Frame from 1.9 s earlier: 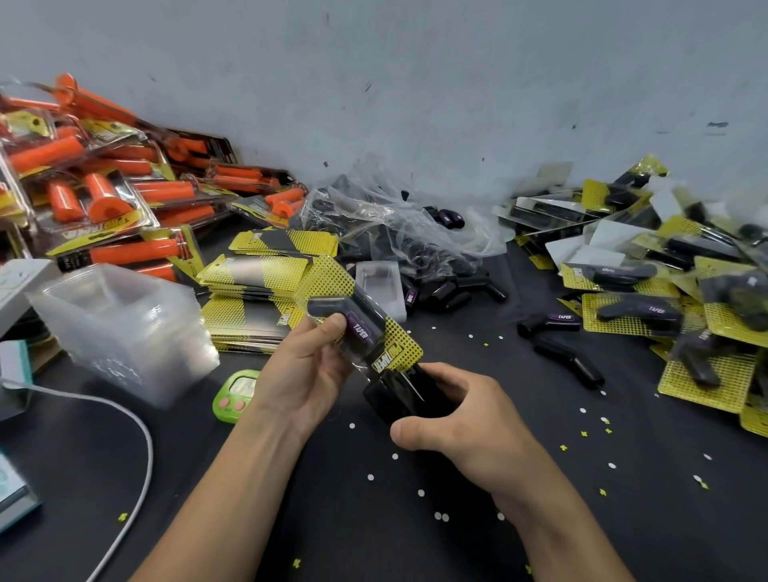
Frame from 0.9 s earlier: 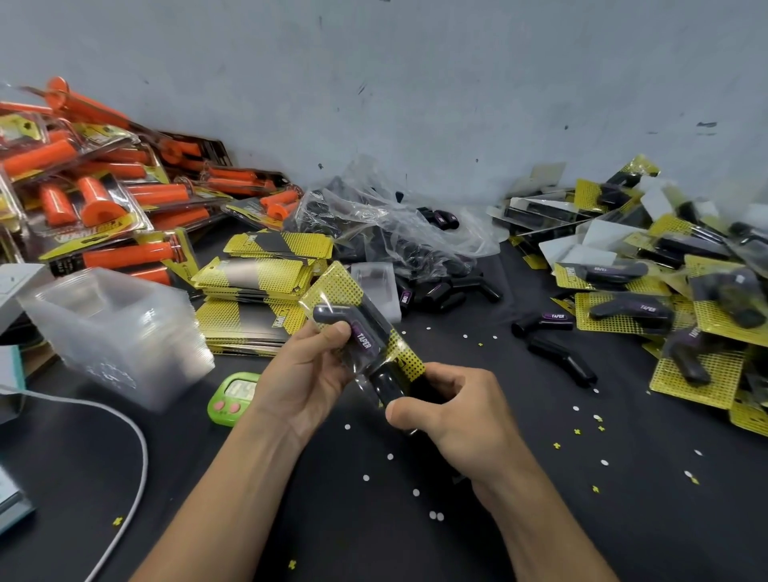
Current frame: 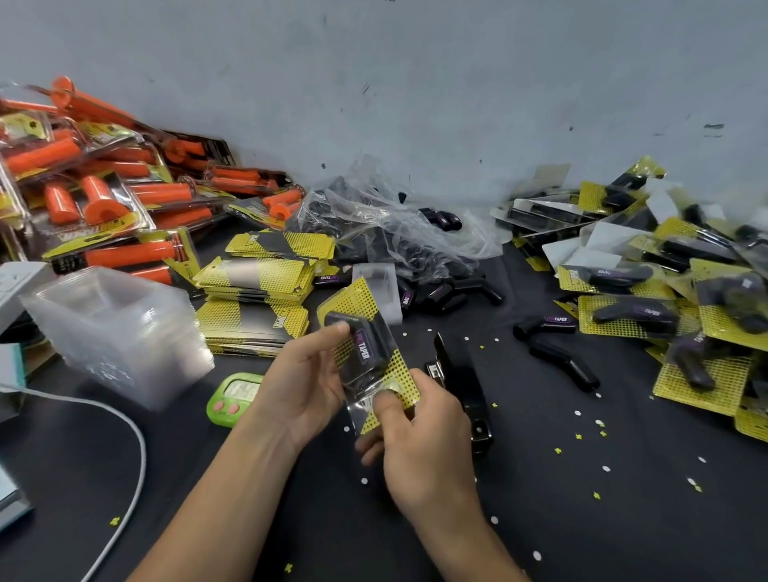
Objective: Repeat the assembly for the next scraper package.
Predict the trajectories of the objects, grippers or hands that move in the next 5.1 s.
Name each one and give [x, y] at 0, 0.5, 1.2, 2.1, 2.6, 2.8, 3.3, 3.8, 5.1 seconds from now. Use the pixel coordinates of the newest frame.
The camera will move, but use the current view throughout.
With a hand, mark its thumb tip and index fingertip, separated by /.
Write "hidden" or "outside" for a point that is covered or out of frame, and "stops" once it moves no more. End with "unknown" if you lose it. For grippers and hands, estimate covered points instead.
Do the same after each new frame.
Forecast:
yellow blister package with black part: [366, 353] [360, 367] [561, 273] stops
left hand: [353, 323]/[371, 320] [321, 319]/[333, 324] [334, 340]/[347, 320] [318, 319]/[319, 287] [364, 324]/[365, 258] [342, 330]/[333, 274] [356, 322]/[346, 288] [340, 291]/[357, 289] [360, 341]/[370, 312]
right hand: [386, 390]/[376, 401] [390, 385]/[388, 415] [368, 369]/[360, 360] [444, 310]/[412, 296] [377, 318]/[377, 316] [388, 329]/[375, 319] [391, 314]/[366, 308] [414, 291]/[395, 277] [402, 312]/[398, 299]

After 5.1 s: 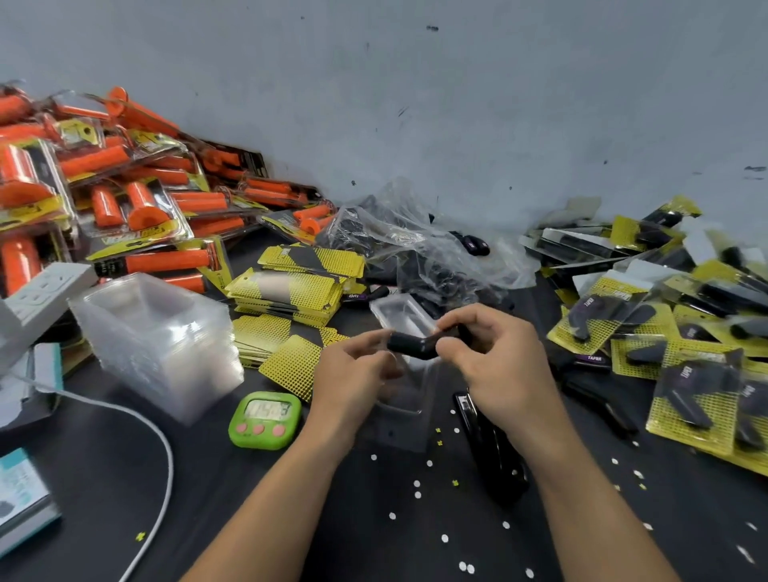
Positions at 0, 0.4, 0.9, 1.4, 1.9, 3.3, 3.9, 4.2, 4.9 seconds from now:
clear blister shell: [402, 406] [406, 418] [402, 433] [408, 422] [406, 426] [338, 326] [346, 332] [348, 320] [357, 315]
black angled part with purple label: [426, 343] [449, 375] [428, 374] [414, 381] [427, 389] [312, 306] [335, 329] [342, 312] [347, 311]
yellow and black backing card: [302, 364] [302, 364] [302, 364] [302, 364] [302, 364] [399, 383] [405, 352] [383, 371] [379, 389]
left hand: [390, 366]/[402, 337] [401, 365]/[412, 340] [408, 366]/[416, 348] [409, 369]/[419, 361] [410, 407]/[432, 371] [326, 324]/[327, 308] [363, 333]/[366, 326] [354, 338]/[364, 337] [342, 334]/[352, 339]
right hand: [440, 342]/[437, 330] [446, 342]/[457, 334] [430, 365]/[438, 336] [438, 381]/[401, 360] [434, 389]/[407, 354] [439, 424]/[438, 417] [440, 401]/[443, 333] [398, 416]/[390, 434] [422, 416]/[416, 440]

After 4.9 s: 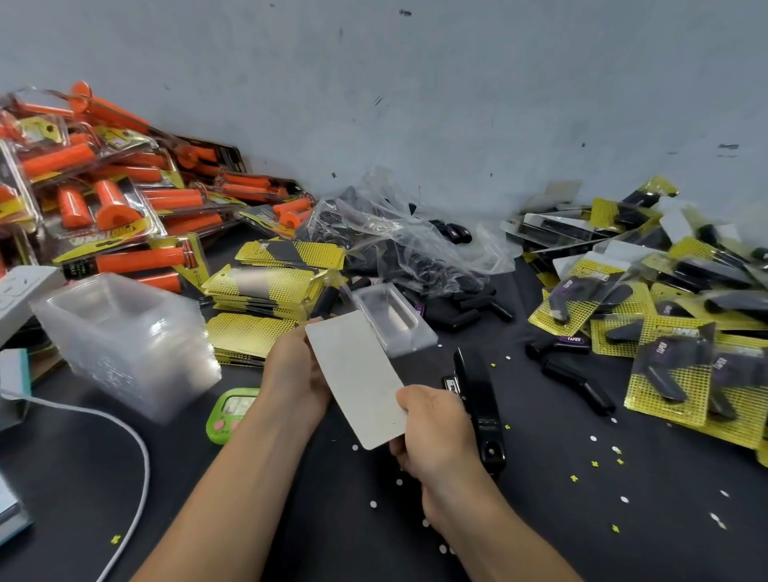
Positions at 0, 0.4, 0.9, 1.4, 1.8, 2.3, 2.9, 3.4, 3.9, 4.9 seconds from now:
clear blister shell: [336, 306] [341, 298] [389, 328] [401, 330] [392, 329] [391, 336] [406, 330] [410, 316] [403, 321] [414, 319]
black angled part with purple label: [325, 302] [334, 296] [378, 323] [396, 327] [391, 328] [393, 335] [412, 333] [414, 320] [408, 329] hidden
yellow and black backing card: [359, 379] [366, 376] [380, 412] [382, 414] [384, 420] [379, 424] [395, 413] [389, 397] stops
left hand: [321, 326]/[331, 331] [333, 314]/[354, 322] [373, 340]/[384, 334] [366, 334]/[370, 324] [357, 340]/[368, 330] [360, 355]/[364, 331] [374, 381]/[385, 337] [376, 334]/[386, 330] [370, 326]/[379, 330] [376, 340]/[384, 332]
right hand: [403, 404]/[396, 428] [407, 406]/[402, 427] [386, 386]/[395, 383] [400, 388]/[402, 407] [404, 393]/[409, 410] [404, 394]/[416, 414] [414, 372]/[431, 412] [418, 365]/[419, 406] [411, 376]/[388, 395] [422, 369]/[410, 406]

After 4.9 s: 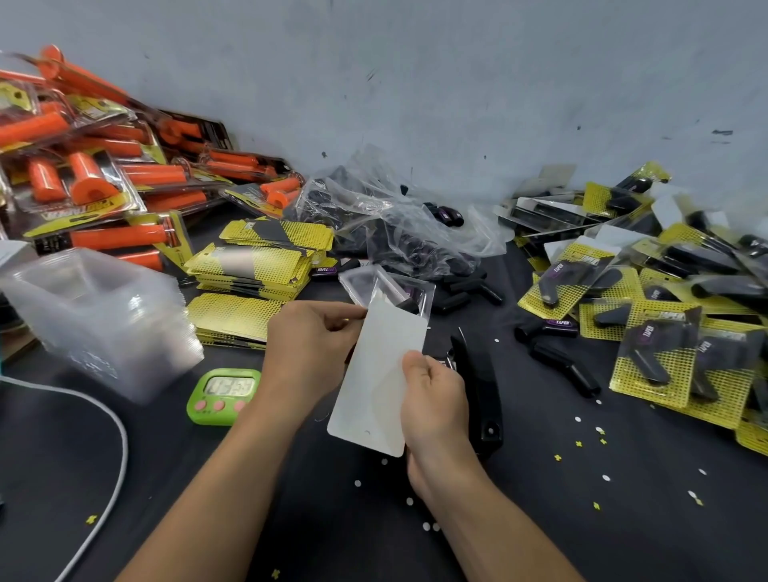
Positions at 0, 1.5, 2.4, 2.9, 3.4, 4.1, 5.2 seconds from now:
black stapler: [479, 391] [479, 391] [479, 391] [479, 391] [479, 391] [479, 391] [403, 380]
clear blister shell: [402, 300] [383, 288] [373, 334] [374, 331] [373, 325] [377, 326] [355, 293]
black angled part with purple label: hidden hidden hidden hidden [377, 344] [373, 313] [349, 293]
yellow and black backing card: [378, 377] [383, 370] [372, 354] [374, 332] [371, 325] [377, 326] [355, 293]
left hand: [363, 321]/[372, 313] [355, 341]/[364, 305] [346, 291]/[349, 320] [344, 295]/[351, 315] [351, 286]/[371, 313] [367, 305]/[379, 302] [331, 281]/[352, 271]
right hand: [410, 350]/[397, 387] [388, 369]/[389, 376] [376, 348]/[374, 378] [374, 348]/[369, 379] [371, 375]/[388, 390] [378, 360]/[376, 332] [374, 422]/[392, 358]

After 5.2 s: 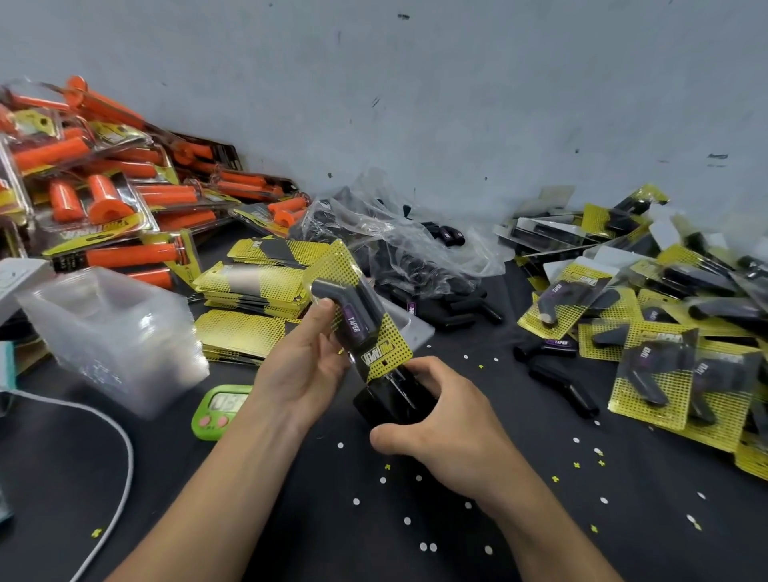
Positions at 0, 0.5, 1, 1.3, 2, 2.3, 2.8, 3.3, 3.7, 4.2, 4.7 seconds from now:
black stapler: [400, 400] [397, 394] [399, 385] [397, 386] [467, 370] [471, 376] [479, 388] [490, 405] stops
clear blister shell: [356, 312] [368, 314] [370, 316] [369, 319] [372, 352] [403, 368] [391, 379] [392, 356] [441, 315] [533, 289] [636, 406]
black angled part with purple label: [350, 312] [363, 314] [365, 316] [366, 318] [371, 342] [398, 372] [383, 387] [388, 353] [442, 311] [537, 290] [632, 406]
yellow and black backing card: [356, 312] [369, 314] [373, 316] [372, 318] [372, 352] [403, 367] [392, 377] [392, 356] [443, 313] [533, 289] [636, 406]
yellow and black backing card: hidden hidden hidden hidden hidden hidden hidden hidden hidden [272, 340] [291, 339]
left hand: [333, 301]/[353, 291] [348, 306]/[365, 298] [353, 309]/[367, 299] [353, 310]/[365, 299] [370, 336]/[383, 320] [384, 376]/[412, 337] [381, 320]/[387, 319] [368, 328]/[380, 325] [388, 360]/[399, 364] [364, 322]/[381, 331] [338, 353]/[317, 335]
right hand: [372, 440]/[391, 376] [367, 432]/[388, 371] [372, 419]/[396, 366] [374, 415]/[394, 368] [437, 363]/[462, 330] [445, 343]/[434, 340] [425, 350]/[414, 331] [411, 383]/[392, 367] [426, 364]/[424, 338] [486, 321]/[475, 313] [400, 374]/[386, 352]

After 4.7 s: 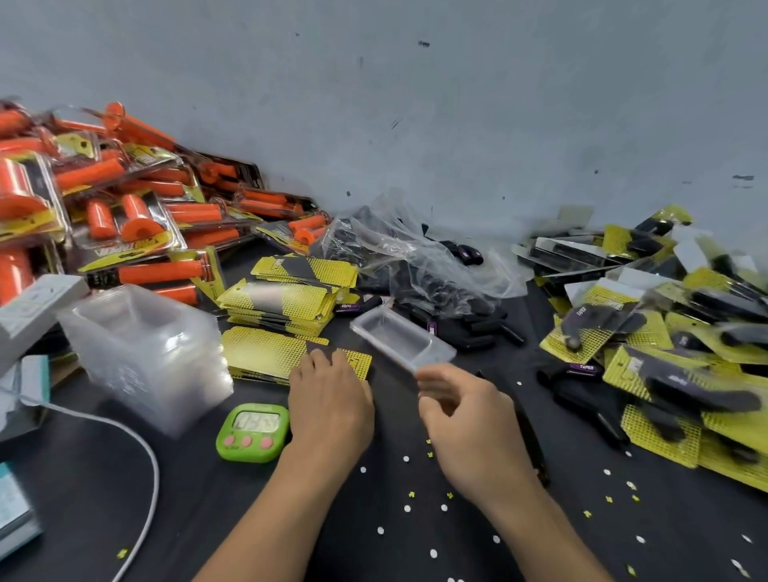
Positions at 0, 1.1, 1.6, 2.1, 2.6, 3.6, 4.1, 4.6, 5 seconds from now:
stack of small clear blister shells: [402, 338] [402, 338] [372, 339] [383, 351] [374, 332] [400, 334] [406, 340] stops
yellow and black backing card: [314, 359] [407, 348] [445, 378] [460, 371] [423, 366] [431, 377] [428, 403] stops
clear blister shell: hidden hidden hidden hidden hidden [390, 348] [390, 432] [410, 445] [422, 443]
black angled part with purple label: hidden hidden hidden hidden hidden hidden hidden [484, 297] [455, 376]
left hand: [360, 373]/[338, 354] [400, 367]/[430, 357] [399, 371]/[401, 365] [413, 380]/[401, 361] [379, 358]/[387, 353] [406, 370]/[407, 364] [375, 363]/[345, 329] [398, 369]/[386, 339] [398, 378]/[393, 359]
right hand: [425, 398]/[411, 375] [432, 357]/[400, 367] [451, 409]/[446, 384] [447, 412]/[436, 395] [416, 410]/[403, 403] [425, 377]/[449, 357] [487, 336]/[472, 328] [484, 291]/[473, 287] [475, 366]/[468, 342]

